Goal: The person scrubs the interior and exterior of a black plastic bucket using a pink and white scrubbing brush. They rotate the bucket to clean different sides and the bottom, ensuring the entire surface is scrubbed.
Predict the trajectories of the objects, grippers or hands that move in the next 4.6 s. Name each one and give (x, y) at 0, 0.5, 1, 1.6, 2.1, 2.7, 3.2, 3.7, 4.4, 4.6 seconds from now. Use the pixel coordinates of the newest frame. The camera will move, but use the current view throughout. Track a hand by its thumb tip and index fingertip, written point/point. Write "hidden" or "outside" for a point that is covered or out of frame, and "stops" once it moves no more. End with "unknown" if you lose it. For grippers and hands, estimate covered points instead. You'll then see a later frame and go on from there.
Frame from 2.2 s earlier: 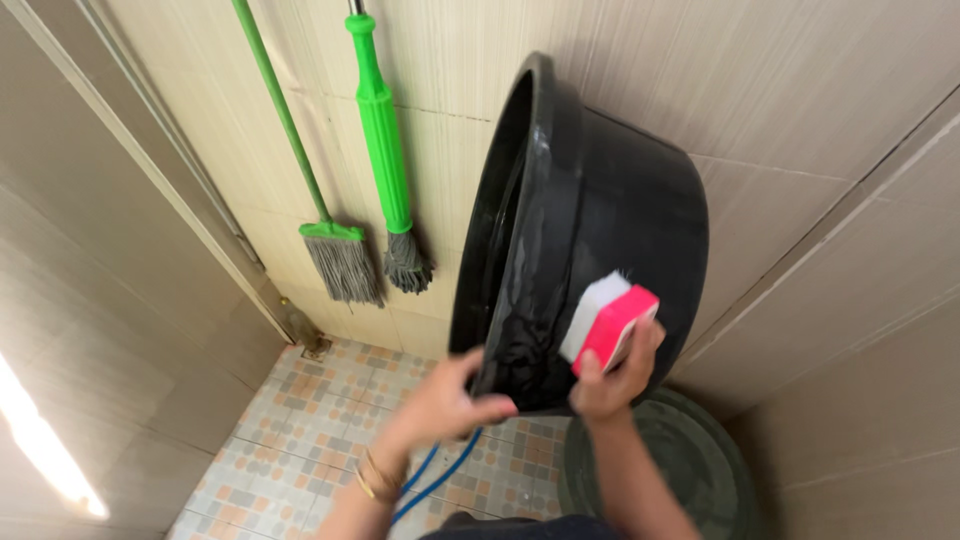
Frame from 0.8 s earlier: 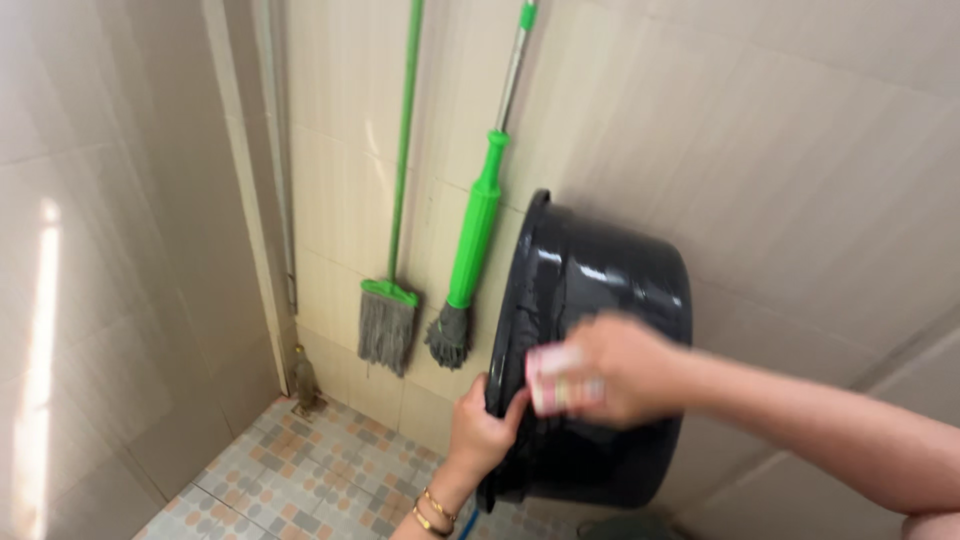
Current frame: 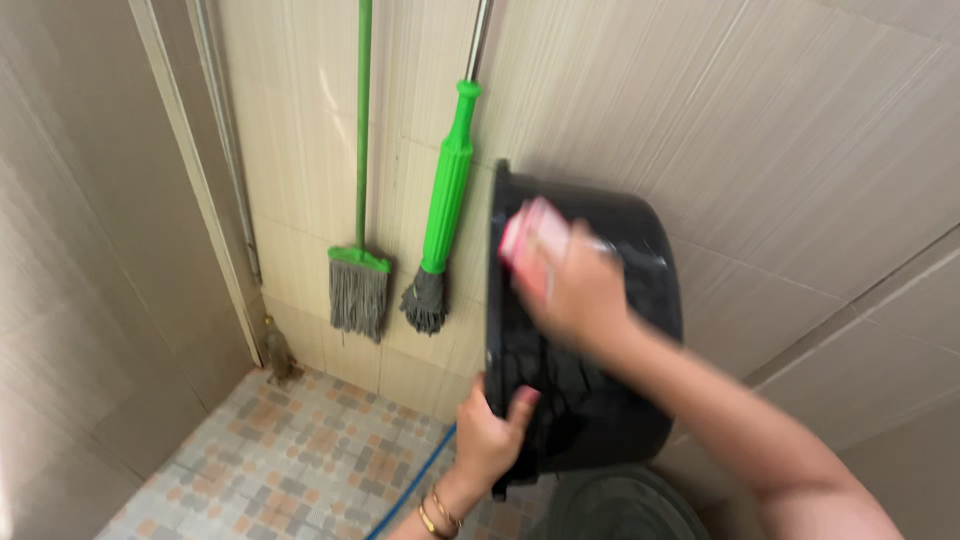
black plastic bucket: (582, 337) (605, 324) (617, 321) (631, 328) (636, 318) (618, 312) (632, 311) (619, 308) (623, 298) (617, 308)
pink and white scrubbing brush: (534, 243) (594, 213) (643, 213) (734, 316) (675, 327) (688, 308) (607, 380) (586, 300) (654, 306) (592, 446)
left hand: (529, 387)/(505, 373) (550, 381)/(541, 376) (585, 400)/(568, 395) (614, 428)/(597, 421) (606, 422)/(591, 416) (584, 394)/(571, 385) (551, 383)/(563, 375) (534, 352)/(542, 368) (574, 351)/(565, 367) (555, 346)/(548, 363)
right hand: (521, 278)/(528, 228) (572, 233)/(586, 190) (623, 226)/(648, 189) (716, 311)/(748, 296) (641, 347)/(672, 317) (654, 324)/(691, 294) (573, 402)/(607, 363) (560, 327)/(587, 290) (626, 325)/(656, 294) (570, 439)/(597, 421)

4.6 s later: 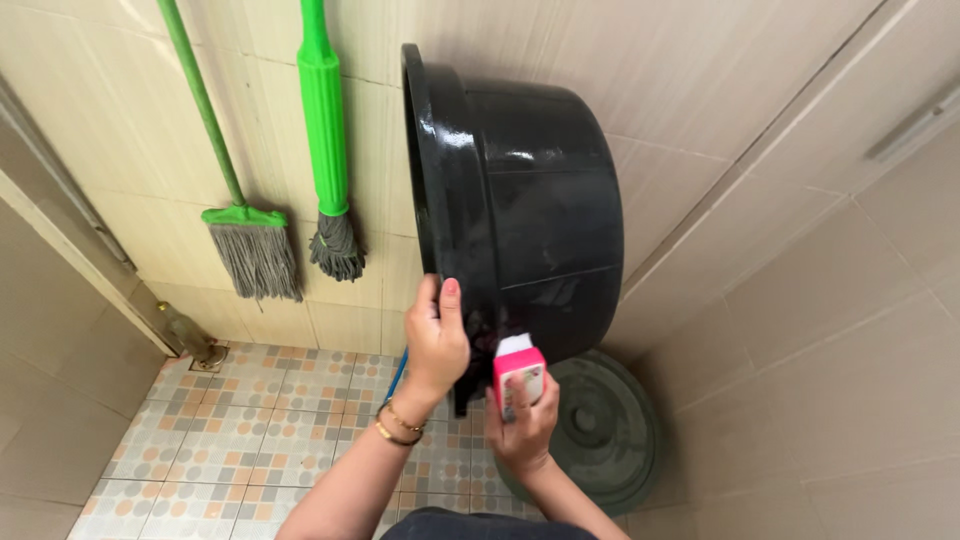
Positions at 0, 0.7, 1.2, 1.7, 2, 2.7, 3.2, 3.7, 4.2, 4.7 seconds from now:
black plastic bucket: (513, 218) (513, 213) (508, 221) (512, 216) (519, 213) (502, 222) (526, 208) (520, 219) (533, 208) (526, 206)
pink and white scrubbing brush: (519, 370) (534, 353) (633, 251) (534, 212) (492, 300) (571, 334) (499, 393) (499, 391) (522, 349) (507, 308)
left hand: (456, 281)/(456, 298) (443, 273)/(446, 295) (455, 280)/(456, 299) (455, 276)/(466, 278) (447, 270)/(459, 255) (417, 238)/(433, 248) (447, 239)/(459, 247) (436, 224)/(451, 235) (448, 234)/(460, 233) (434, 233)/(445, 242)
right hand: (498, 369)/(518, 345) (514, 364)/(546, 347) (579, 260)/(619, 233) (521, 240)/(551, 194) (467, 325)/(478, 284) (553, 344)/(572, 321) (471, 406)/(491, 382) (477, 403)/(496, 396) (492, 369)/(519, 354) (475, 339)/(498, 327)

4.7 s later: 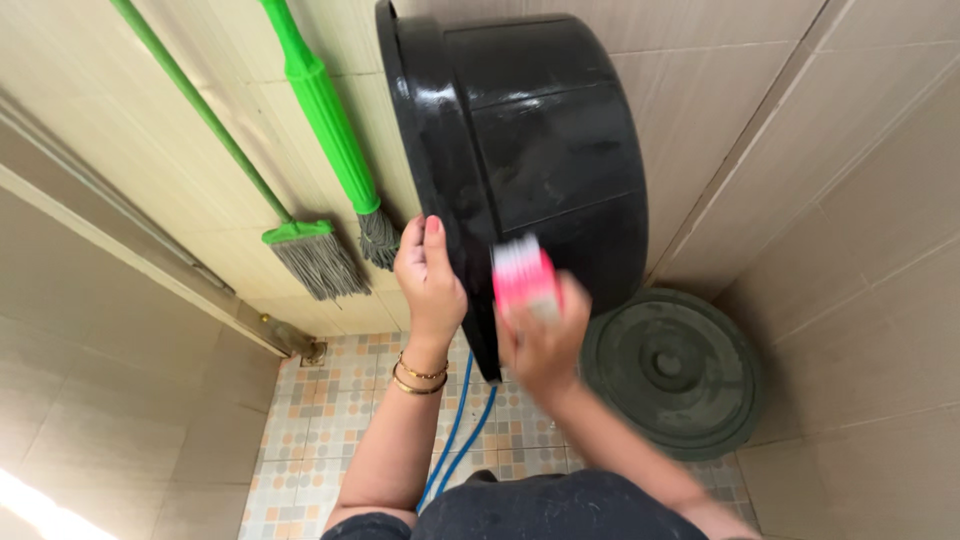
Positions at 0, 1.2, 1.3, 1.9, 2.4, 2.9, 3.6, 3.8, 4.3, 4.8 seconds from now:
black plastic bucket: (522, 172) (515, 191) (533, 176) (515, 190) (503, 210) (511, 191) (493, 205) (519, 190) (423, 242) (403, 272)
pink and white scrubbing brush: (525, 280) (656, 270) (552, 255) (660, 133) (551, 125) (425, 245) (503, 122) (545, 339) (534, 242) (465, 163)
left hand: (433, 220)/(448, 227) (444, 228)/(449, 225) (471, 231)/(465, 219) (452, 247)/(437, 236) (487, 271)/(417, 247) (465, 263)/(427, 251) (444, 227)/(439, 213) (444, 238)/(435, 238) (307, 303)/(313, 314) (251, 334)/(280, 359)
right hand: (500, 316)/(517, 302) (619, 269)/(664, 249) (541, 277)/(567, 241) (615, 148)/(649, 123) (520, 138)/(545, 82) (430, 255)/(406, 231) (497, 163)/(502, 125) (544, 362)/(538, 354) (529, 257)/(551, 211) (460, 188)/(477, 151)

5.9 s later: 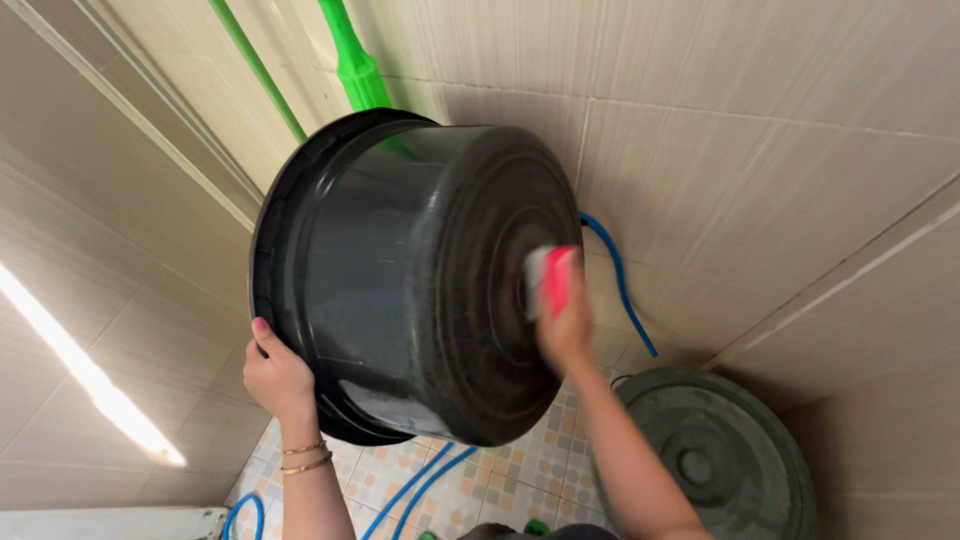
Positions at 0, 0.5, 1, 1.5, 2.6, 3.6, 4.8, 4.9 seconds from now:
black plastic bucket: (417, 279) (416, 271) (406, 254) (417, 264) (418, 268) (417, 283) (411, 264) (411, 267)
pink and white scrubbing brush: (552, 280) (521, 293) (506, 385) (558, 383) (431, 369) (425, 164) (582, 217) (538, 189)
right hand: (537, 294)/(567, 262) (510, 310)/(536, 272) (498, 412)/(519, 371) (541, 397)/(573, 367) (442, 414)/(423, 396) (434, 192)/(464, 159) (567, 208)/(593, 189) (520, 201)/(547, 176)

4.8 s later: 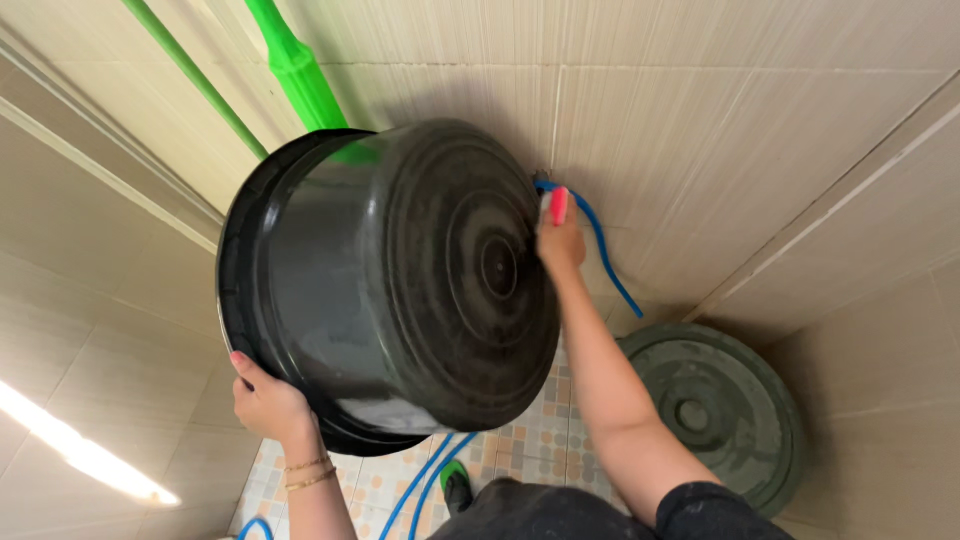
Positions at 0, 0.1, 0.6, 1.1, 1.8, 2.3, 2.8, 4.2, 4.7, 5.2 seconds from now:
black plastic bucket: (390, 285) (390, 288) (389, 286) (387, 283) (388, 280) (381, 279) (399, 296) (624, 399) (635, 365) (669, 357)
pink and white scrubbing brush: (557, 207) (507, 188) (512, 238) (539, 233) (499, 322) (527, 376) (491, 400) (796, 471) (773, 351) (765, 315)
left hand: (232, 357)/(269, 375) (239, 361)/(272, 371) (237, 361)/(266, 371) (238, 359)/(274, 380) (225, 375)/(262, 362) (220, 362)/(261, 369) (289, 338)/(302, 352) (543, 363)/(529, 396) (578, 304)/(559, 328) (628, 293)/(609, 316)
right hand: (540, 201)/(563, 177) (491, 203)/(514, 172) (495, 261)/(522, 233) (522, 247)/(537, 227) (507, 349)/(510, 312) (535, 397)/(547, 352) (491, 421)/(502, 377) (801, 465)/(822, 456) (731, 355)/(781, 329) (740, 316)/(782, 298)

